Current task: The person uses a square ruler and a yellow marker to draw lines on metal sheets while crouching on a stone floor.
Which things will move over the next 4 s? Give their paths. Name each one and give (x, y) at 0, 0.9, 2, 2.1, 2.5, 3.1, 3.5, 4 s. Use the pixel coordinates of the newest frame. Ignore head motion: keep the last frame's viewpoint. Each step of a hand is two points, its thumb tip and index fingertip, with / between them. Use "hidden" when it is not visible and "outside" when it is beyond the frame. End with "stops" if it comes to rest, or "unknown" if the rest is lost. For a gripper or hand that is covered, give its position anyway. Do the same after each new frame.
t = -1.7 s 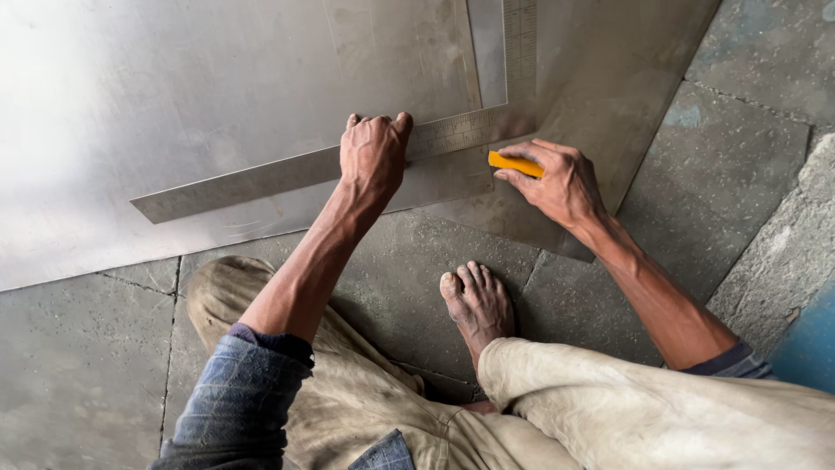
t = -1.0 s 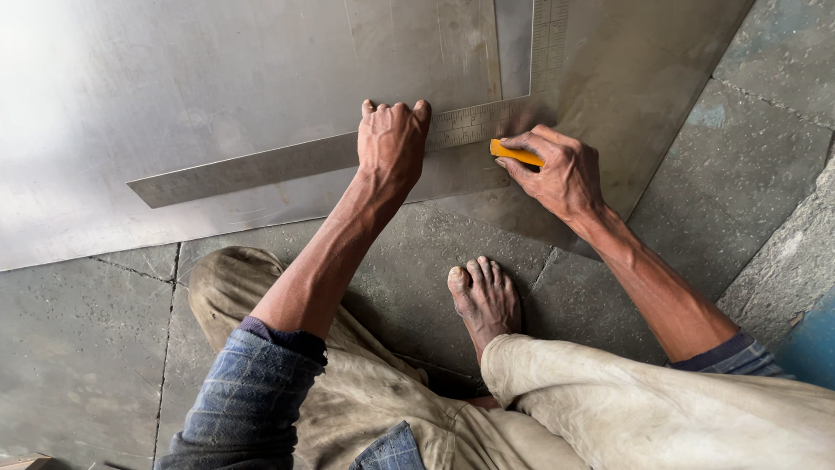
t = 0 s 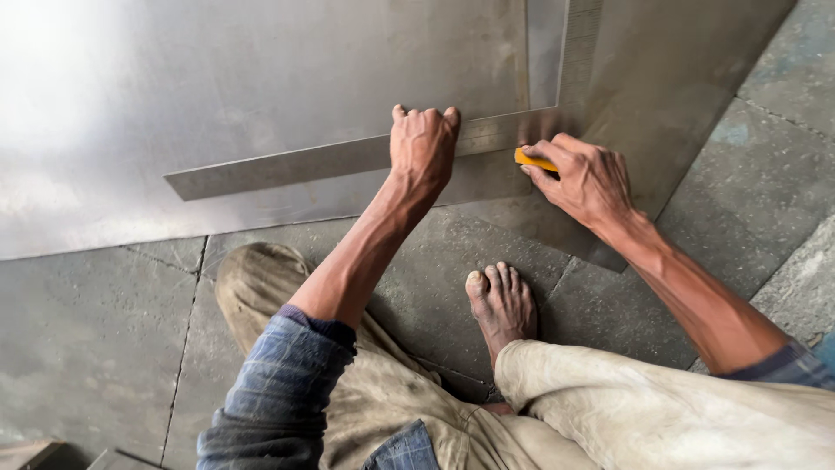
steel L-shaped square ruler: (465, 138) (451, 159) (439, 159) (438, 156) (433, 157) (438, 154) (445, 152) (480, 156)
yellow marker: (535, 161) (564, 98) (550, 109) (550, 104) (542, 111) (557, 112) (566, 109) (612, 124)
left hand: (436, 130)/(440, 130) (324, 195)/(336, 150) (322, 187)/(341, 144) (319, 186)/(337, 146) (316, 189)/(334, 145) (183, 174)/(162, 160) (185, 173)/(162, 162) (224, 170)/(219, 147)
right hand: (525, 170)/(528, 151) (557, 129)/(573, 98) (550, 142)/(567, 106) (551, 141)/(566, 105) (544, 141)/(562, 109) (555, 145)/(575, 111) (563, 139)/(582, 103) (577, 180)/(590, 165)

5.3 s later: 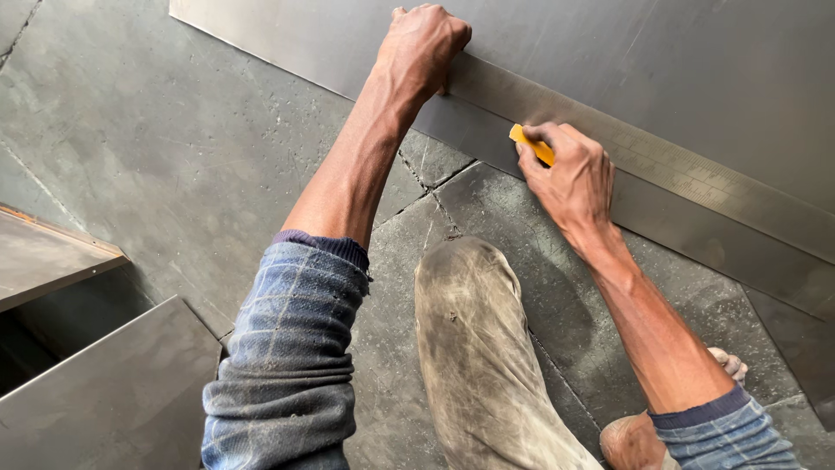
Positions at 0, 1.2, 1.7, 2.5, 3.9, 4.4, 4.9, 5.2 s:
steel L-shaped square ruler: (685, 174) (698, 188) (691, 185) (701, 186) (725, 176) outside outside outside
yellow marker: (532, 144) (517, 142) (515, 136) (523, 134) hidden outside (808, 329) (763, 332)
rectangular steel sheet: (561, 52) (561, 52) (561, 52) (561, 52) (561, 52) (561, 52) (561, 52) (544, 42)
left hand: (438, 69)/(444, 51) (439, 67)/(443, 46) (437, 73)/(444, 44) (442, 69)/(446, 43) (448, 28)/(453, 20) (568, 187)/(566, 136) (343, 195)/(346, 186) (355, 157)/(357, 163)
right hand: (521, 146)/(529, 133) (505, 148)/(511, 127) (501, 141)/(511, 124) (511, 141)/(518, 120) (493, 220)/(497, 204) (676, 338)/(690, 309) (787, 330)/(810, 316) (747, 335)/(774, 316)

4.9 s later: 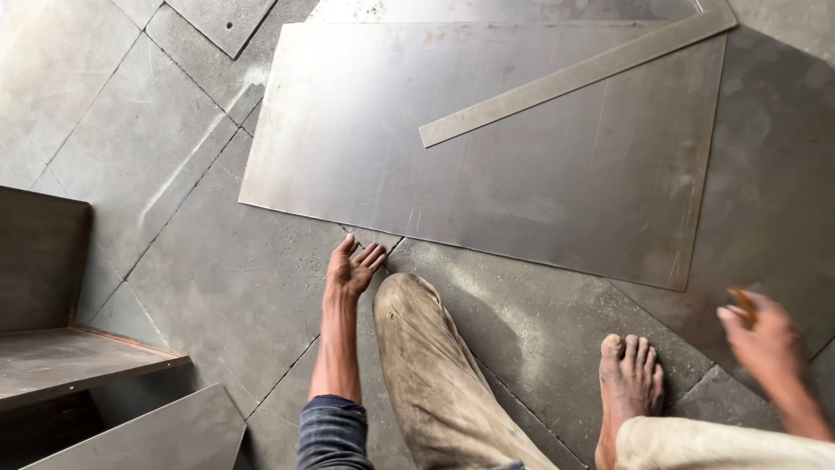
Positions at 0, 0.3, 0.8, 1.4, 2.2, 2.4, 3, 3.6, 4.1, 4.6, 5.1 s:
steel L-shaped square ruler: (626, 56) (626, 56) (626, 56) (626, 56) (671, 85) (693, 89) (748, 93) (815, 53) (804, 50) (797, 45) (797, 44)
yellow marker: (742, 305) (687, 300) (686, 258) (712, 309) (810, 86) (799, 122) (793, 127) (622, 305) (811, 156) (739, 210) (741, 209)
rectangular steel sheet: (483, 137) (477, 141) (457, 134) (499, 223) stops
left hand: (351, 235)/(357, 240) (364, 221)/(368, 233) (367, 216)/(370, 224) (341, 239)/(341, 246) (497, 151)/(517, 117) (598, 139)/(617, 97) (625, 144)/(655, 105) stops
right hand: (724, 308)/(741, 295) (674, 304)/(690, 286) (670, 265)/(675, 265) (703, 315)/(725, 317) (587, 355)/(608, 355) (578, 338)/(597, 342) (589, 332)/(597, 344) (630, 312)/(611, 295) (787, 161)/(798, 146) (592, 338)/(604, 347) (592, 335)/(606, 350)

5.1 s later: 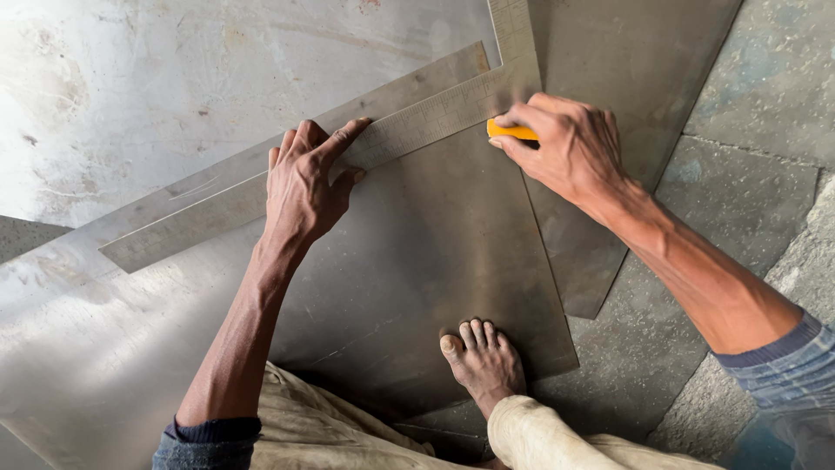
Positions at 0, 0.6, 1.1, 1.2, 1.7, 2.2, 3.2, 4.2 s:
steel L-shaped square ruler: (424, 121) (426, 121) (432, 126) (433, 122) (376, 143) (390, 139) (394, 120) (381, 124)
yellow marker: (511, 131) (522, 125) (543, 223) (566, 145) (481, 36) (500, 22) (512, 15) (507, 26)
left hand: (360, 177)/(362, 119) (364, 171)/(368, 111) (366, 175)/(370, 116) (367, 172)/(373, 113) (327, 196)/(318, 140) (333, 194)/(326, 138) (126, 240)/(97, 217) (120, 224)/(114, 205)
right hand: (444, 340)/(466, 325) (449, 337)/(468, 322) (458, 341)/(468, 323) (452, 337)/(473, 317) (449, 335)/(468, 321) (452, 337)/(468, 326) (453, 319)/(473, 305) (463, 314)/(476, 298)

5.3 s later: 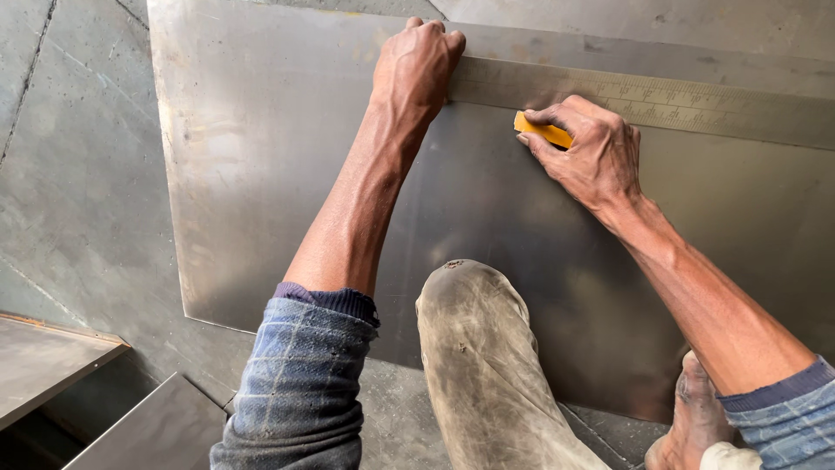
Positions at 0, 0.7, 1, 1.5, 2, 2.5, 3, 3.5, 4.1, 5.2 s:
steel L-shaped square ruler: (698, 108) (699, 98) (699, 108) (694, 90) (689, 93) (698, 87) (697, 89) (734, 79) outside outside
yellow marker: (541, 129) (491, 240) (529, 127) (479, 231) (506, 112) (508, 110) (511, 108) (515, 222) hidden outside
left hand: (432, 66)/(445, 49) (431, 46)/(438, 42) (430, 56)/(439, 47) (429, 36)/(433, 36) (427, 50)/(434, 43) (434, 40)/(439, 37) (435, 37)/(440, 34) (443, 28)/(443, 18) (677, 358)/(647, 328) (703, 229)/(714, 193)
right hand: (524, 137)/(534, 117) (483, 217)/(488, 200) (513, 135)/(524, 116) (474, 230)/(486, 216) (487, 124)/(496, 102) (484, 151)/(488, 148) (495, 121)/(505, 98) (502, 234)/(502, 205) (815, 331)/(797, 290) (830, 422)/(780, 403)

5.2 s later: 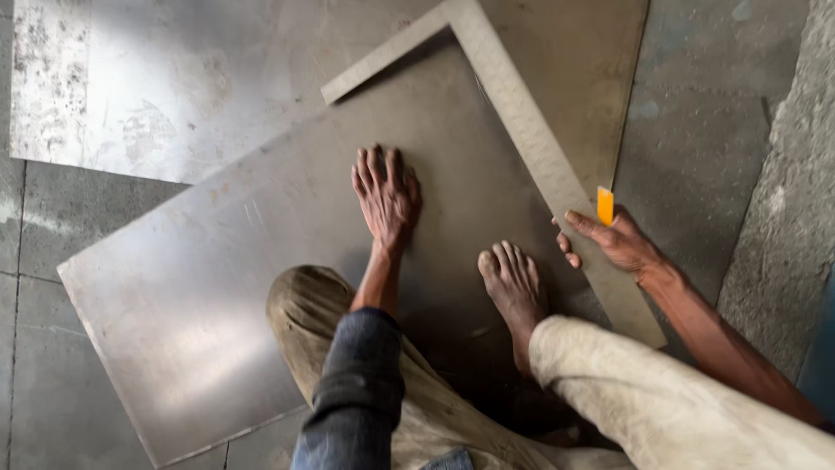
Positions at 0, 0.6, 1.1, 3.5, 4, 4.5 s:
steel L-shaped square ruler: (511, 104) (465, 169) (465, 169) hidden hidden (502, 137)
yellow marker: (605, 206) (554, 237) (607, 297) (607, 266) stops
left hand: (409, 167)/(392, 145) (460, 179)/(435, 157) (464, 141)/(444, 105) unknown
right hand: (568, 216)/(557, 227) (544, 237)/(564, 245) (591, 303)/(604, 278) (594, 282)/(592, 248) stops

